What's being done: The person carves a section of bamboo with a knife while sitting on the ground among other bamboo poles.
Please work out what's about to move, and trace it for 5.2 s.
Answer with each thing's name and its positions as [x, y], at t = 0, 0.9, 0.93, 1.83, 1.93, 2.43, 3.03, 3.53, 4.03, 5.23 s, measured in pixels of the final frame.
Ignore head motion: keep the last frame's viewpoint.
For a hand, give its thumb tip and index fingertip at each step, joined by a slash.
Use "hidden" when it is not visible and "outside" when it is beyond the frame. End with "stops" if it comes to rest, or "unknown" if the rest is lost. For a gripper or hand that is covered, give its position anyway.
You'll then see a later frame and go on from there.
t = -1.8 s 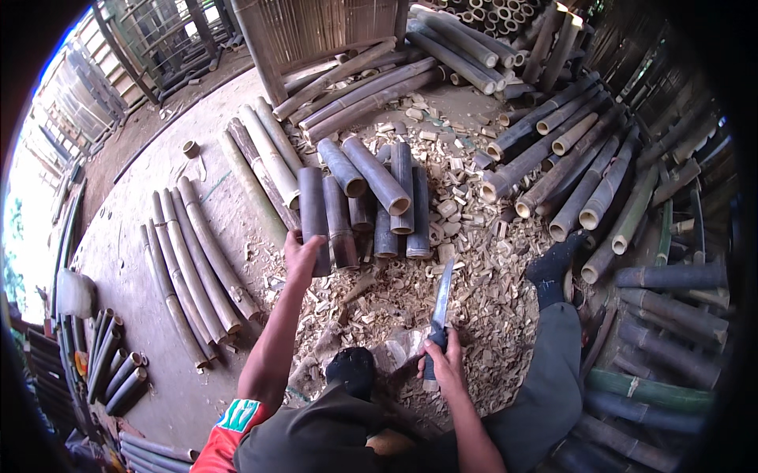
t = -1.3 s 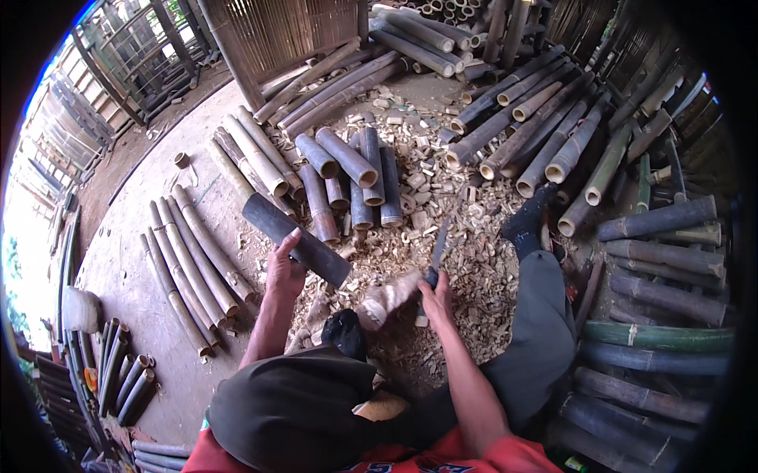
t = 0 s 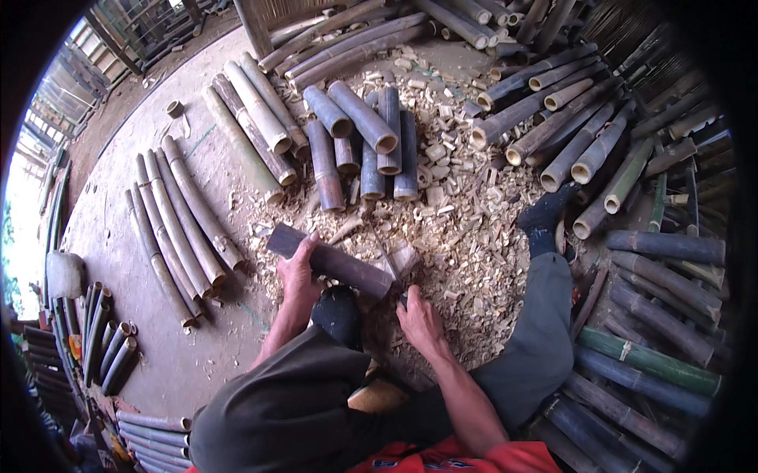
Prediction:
long knife with black handle: [394, 277] [386, 259] [388, 258] [393, 256] [399, 275] [394, 275] [391, 260] [400, 276] [389, 258] [390, 258]

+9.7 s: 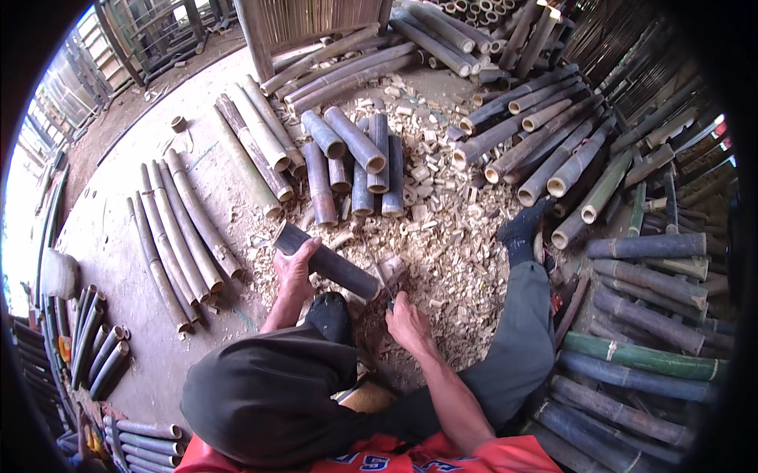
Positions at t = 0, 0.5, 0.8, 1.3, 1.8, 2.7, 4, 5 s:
long knife with black handle: [385, 285] [387, 274] [389, 289] [388, 274] [386, 265] [384, 271] [387, 280] [380, 263]

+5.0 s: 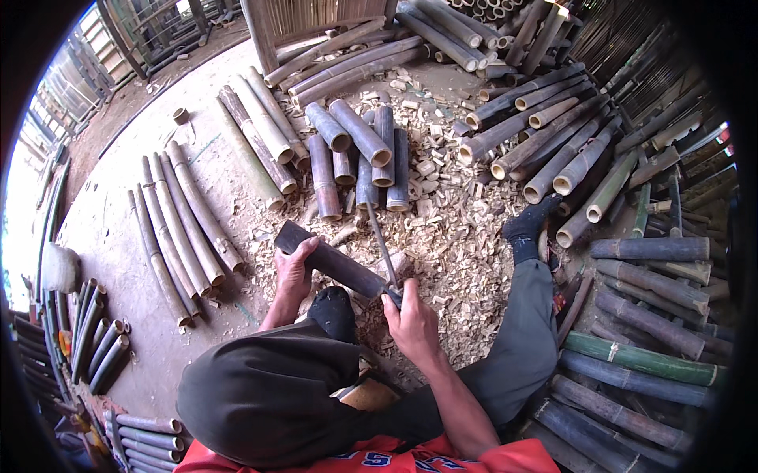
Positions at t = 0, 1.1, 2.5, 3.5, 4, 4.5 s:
short dark bamboo section: [330, 260] [333, 262] [338, 259] [332, 262] [330, 264] [305, 212]
long knife with black handle: [386, 259] [387, 272] [393, 281] [393, 264] [395, 286] [388, 285]
left hand: [316, 241]/[307, 235] [314, 242]/[309, 234] [317, 247]/[311, 232] [316, 249]/[309, 237] [303, 266]/[294, 229] [309, 225]/[298, 203]
right hand: [385, 300]/[402, 292] [391, 305]/[405, 300] [388, 306]/[402, 299] [393, 303]/[408, 296] [390, 306]/[395, 310] [393, 310]/[406, 306]

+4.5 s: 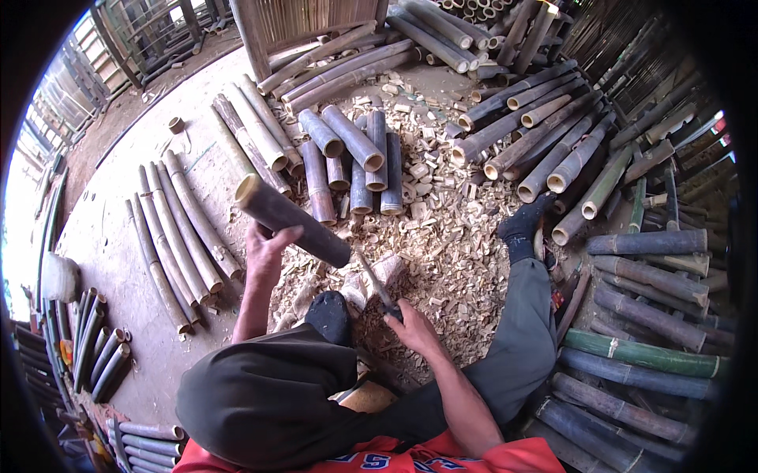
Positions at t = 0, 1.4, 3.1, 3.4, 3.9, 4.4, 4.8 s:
short dark bamboo section: [293, 221] [320, 268] [320, 269] stops
long knife with black handle: [379, 289] [406, 272] [378, 259] [386, 267] [381, 260] [384, 274] [470, 290]
left hand: [296, 233]/[285, 212] [301, 251]/[297, 247] [297, 249]/[294, 244] [291, 246]/[288, 241] [294, 250]/[292, 245] [296, 257]/[296, 249] [288, 256]/[287, 251]
right hand: [385, 314]/[398, 308] [392, 301]/[398, 303] [379, 304]/[395, 296] [389, 303]/[402, 297] [383, 303]/[398, 296] [382, 307]/[395, 300] [437, 367]/[433, 326]

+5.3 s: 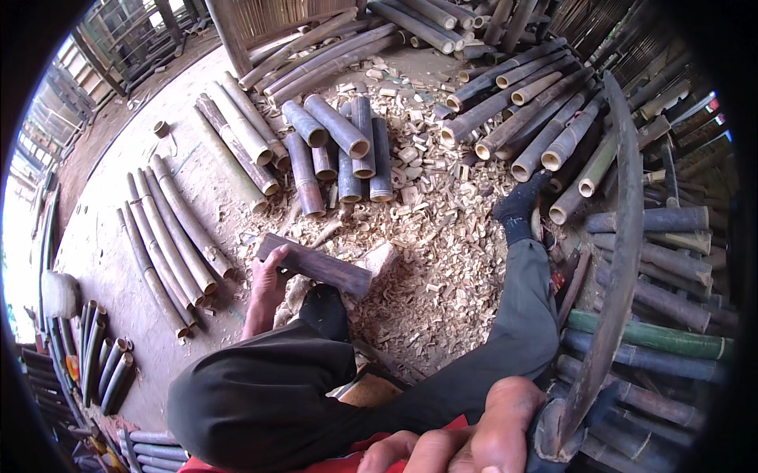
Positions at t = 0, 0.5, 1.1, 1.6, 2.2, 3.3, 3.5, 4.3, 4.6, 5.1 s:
long knife with black handle: [616, 307] [437, 251] [379, 273] [376, 265] [376, 258] [372, 262] [375, 277] [387, 272] [380, 261] [382, 274]
left hand: [283, 249]/[284, 244] [276, 245]/[273, 242] [294, 229]/[287, 227] [294, 240]/[291, 234] [286, 240]/[281, 234] [276, 234]/[273, 234] [280, 236]/[275, 234] [291, 231]/[285, 228] [292, 238]/[290, 229] [292, 242]/[291, 236]
right hand: outside/[504, 471] [398, 306]/[409, 289] [383, 297]/[397, 289] [384, 303]/[398, 296] [377, 295]/[392, 288] [377, 297]/[391, 288] [378, 300]/[391, 285] [389, 300]/[403, 293] [380, 296]/[393, 285] [388, 300]/[400, 294]

